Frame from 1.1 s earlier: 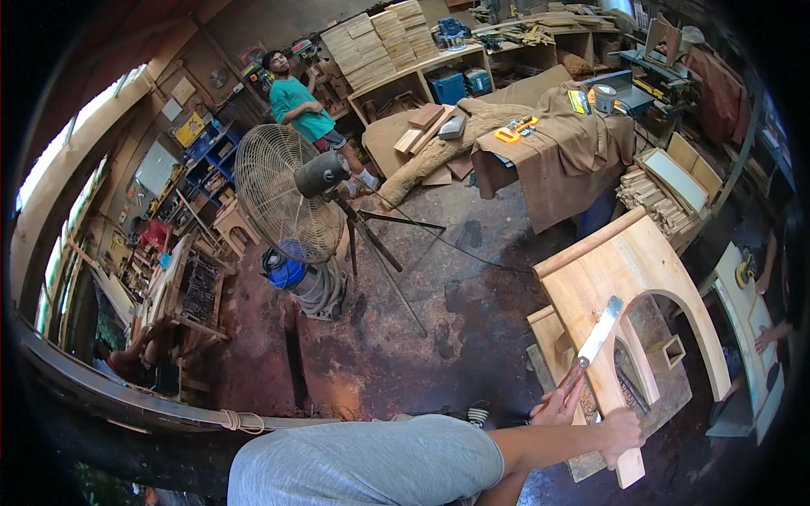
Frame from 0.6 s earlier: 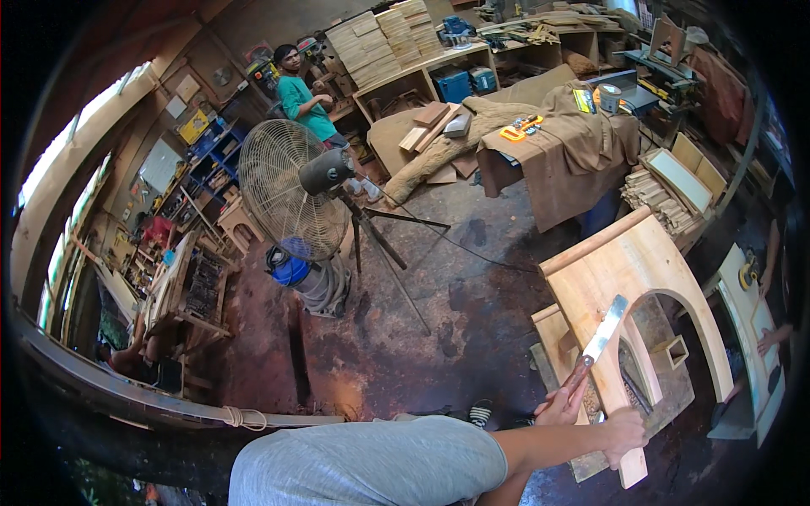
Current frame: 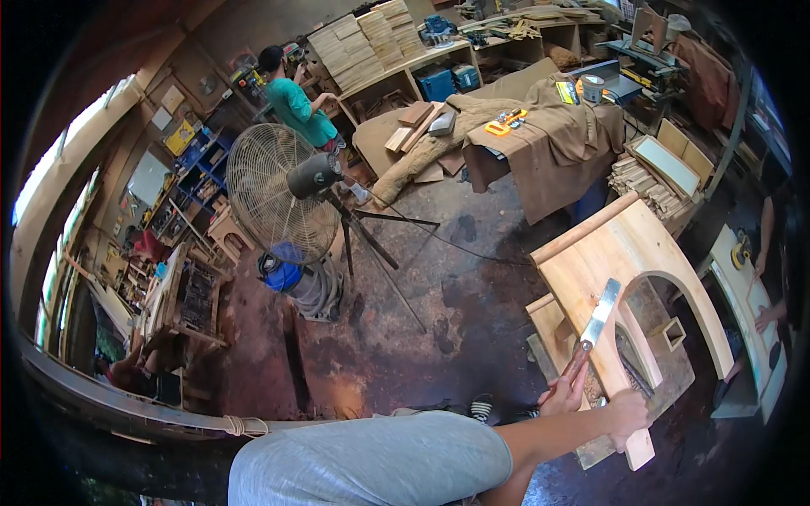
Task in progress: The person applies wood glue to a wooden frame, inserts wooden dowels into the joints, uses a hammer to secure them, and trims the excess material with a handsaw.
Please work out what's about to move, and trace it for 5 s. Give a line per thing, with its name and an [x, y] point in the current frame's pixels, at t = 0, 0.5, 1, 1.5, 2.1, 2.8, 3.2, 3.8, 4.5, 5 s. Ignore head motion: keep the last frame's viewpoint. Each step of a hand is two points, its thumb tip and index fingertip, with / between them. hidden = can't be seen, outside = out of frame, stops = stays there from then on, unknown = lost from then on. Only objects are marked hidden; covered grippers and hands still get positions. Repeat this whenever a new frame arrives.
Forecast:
small handsaw with wooden handle: [591, 334] [591, 334] [588, 332] [590, 331] [587, 331] [587, 334] [577, 337] [579, 337] [577, 343] [579, 331]
right hand: [564, 375]/[586, 359] [564, 374]/[586, 359] [562, 375]/[584, 359] [563, 373]/[586, 356] [562, 370]/[583, 355] [558, 373]/[578, 359] [546, 377]/[568, 367] [552, 380]/[569, 369] [546, 385]/[568, 375] [547, 369]/[568, 356]

